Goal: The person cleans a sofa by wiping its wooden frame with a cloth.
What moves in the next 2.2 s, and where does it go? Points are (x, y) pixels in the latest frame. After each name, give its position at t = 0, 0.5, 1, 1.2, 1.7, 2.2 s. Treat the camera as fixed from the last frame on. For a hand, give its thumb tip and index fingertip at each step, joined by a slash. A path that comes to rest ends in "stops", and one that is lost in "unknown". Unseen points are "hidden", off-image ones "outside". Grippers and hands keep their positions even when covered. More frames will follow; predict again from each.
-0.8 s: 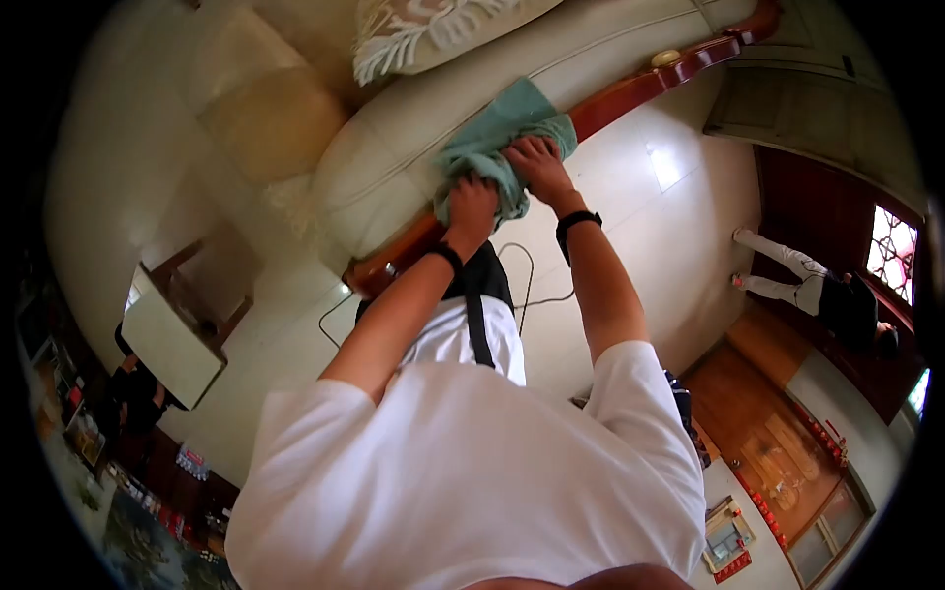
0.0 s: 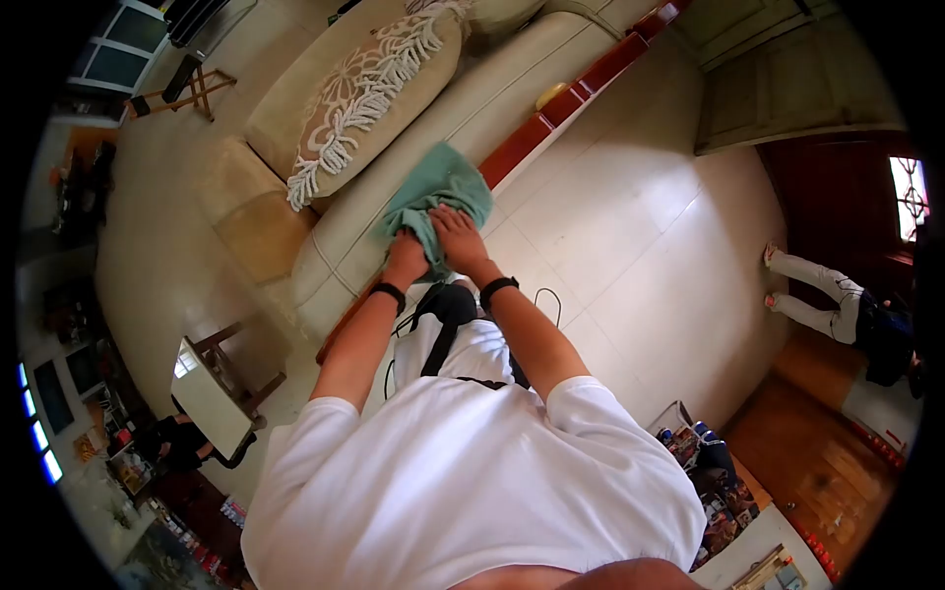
green cloth: (437, 195) (508, 139) (540, 125) (542, 122) (608, 71) (637, 90)
left hand: (435, 245)/(430, 217) (503, 160)/(500, 151) (509, 159)/(525, 125) (523, 147)/(536, 104) (598, 92)/(586, 58) (635, 88)/(639, 83)
right hand: (449, 234)/(434, 206) (513, 177)/(517, 145) (517, 177)/(520, 163) (545, 160)/(543, 153) (611, 86)/(606, 72) (677, 90)/(674, 76)

